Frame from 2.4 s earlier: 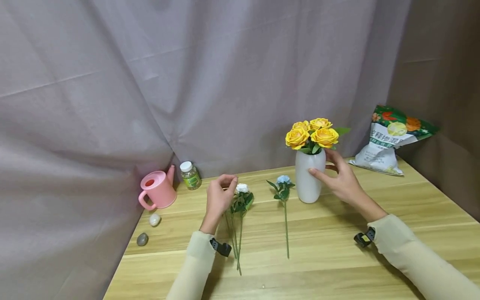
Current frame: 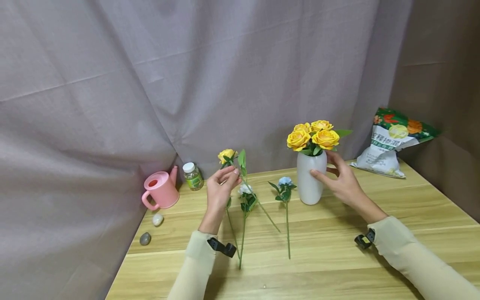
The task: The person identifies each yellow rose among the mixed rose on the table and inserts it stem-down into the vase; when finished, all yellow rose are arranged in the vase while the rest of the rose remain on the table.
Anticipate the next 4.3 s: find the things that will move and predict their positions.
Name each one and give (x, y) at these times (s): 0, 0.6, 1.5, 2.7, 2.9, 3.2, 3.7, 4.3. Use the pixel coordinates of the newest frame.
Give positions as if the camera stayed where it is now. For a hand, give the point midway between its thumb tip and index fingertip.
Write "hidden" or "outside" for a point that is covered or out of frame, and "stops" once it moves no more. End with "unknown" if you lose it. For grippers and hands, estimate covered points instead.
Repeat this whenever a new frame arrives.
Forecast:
yellow rose with green stem: (227, 157) (241, 118) (279, 109) (311, 126) (311, 133) (304, 135) (305, 134) (299, 139)
left hand: (245, 169) (266, 132) (295, 123) (318, 141) (320, 144) (316, 147) (314, 144) (310, 148)

